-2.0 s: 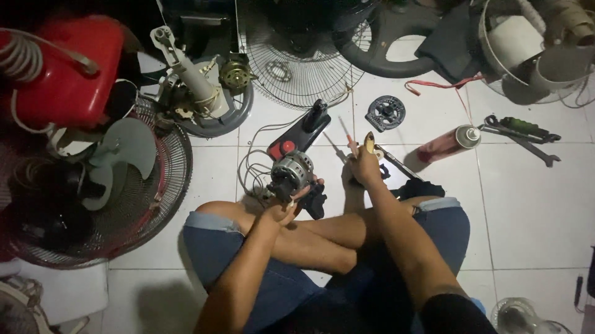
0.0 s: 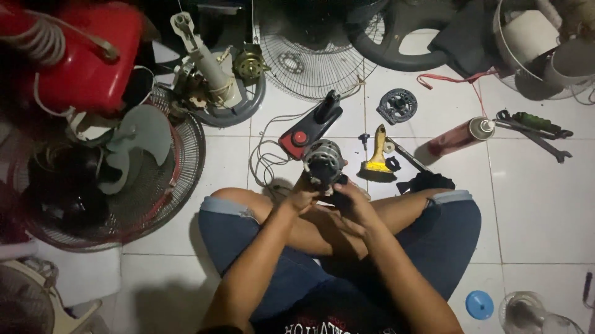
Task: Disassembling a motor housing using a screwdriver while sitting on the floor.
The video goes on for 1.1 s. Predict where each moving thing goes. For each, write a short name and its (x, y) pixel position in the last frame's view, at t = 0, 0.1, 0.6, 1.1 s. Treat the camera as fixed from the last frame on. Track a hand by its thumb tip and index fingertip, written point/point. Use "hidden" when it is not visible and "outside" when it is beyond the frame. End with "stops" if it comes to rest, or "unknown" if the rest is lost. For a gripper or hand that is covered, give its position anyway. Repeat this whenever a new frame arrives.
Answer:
silver fan motor: (323, 161) (327, 162) (318, 163) (298, 161)
orange-handled screwdriver: (329, 209) (330, 211) (331, 206) (348, 207)
black plastic motor bracket: (339, 193) (340, 196) (346, 195) (362, 199)
left hand: (334, 190)/(335, 173) (323, 196)/(333, 187) (317, 184)/(314, 160) (286, 182)/(303, 149)
right hand: (336, 183)/(332, 183) (338, 185)/(336, 183) (327, 197)/(337, 187) (357, 209)/(356, 189)

